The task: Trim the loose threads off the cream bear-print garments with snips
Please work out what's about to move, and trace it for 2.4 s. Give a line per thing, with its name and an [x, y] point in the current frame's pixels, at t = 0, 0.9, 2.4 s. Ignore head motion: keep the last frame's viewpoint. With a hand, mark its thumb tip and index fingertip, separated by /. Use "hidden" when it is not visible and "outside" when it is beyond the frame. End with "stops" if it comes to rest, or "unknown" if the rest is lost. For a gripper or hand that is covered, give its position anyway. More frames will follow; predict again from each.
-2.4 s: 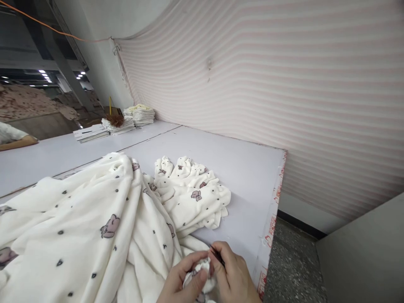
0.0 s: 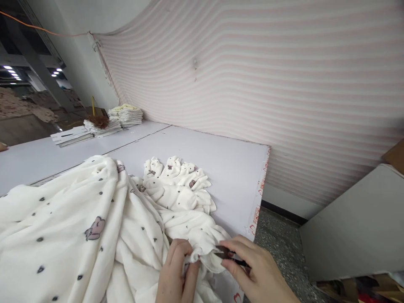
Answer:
black thread snips: [232, 256] [223, 263] [209, 258]
cream bear-print garment: [201, 244] [195, 241] [190, 240]
left hand: [194, 255]/[198, 258] [191, 262]/[199, 261] [187, 250]/[190, 251]
right hand: [225, 261]/[216, 249] [218, 261]/[212, 261] [201, 260]/[197, 253]

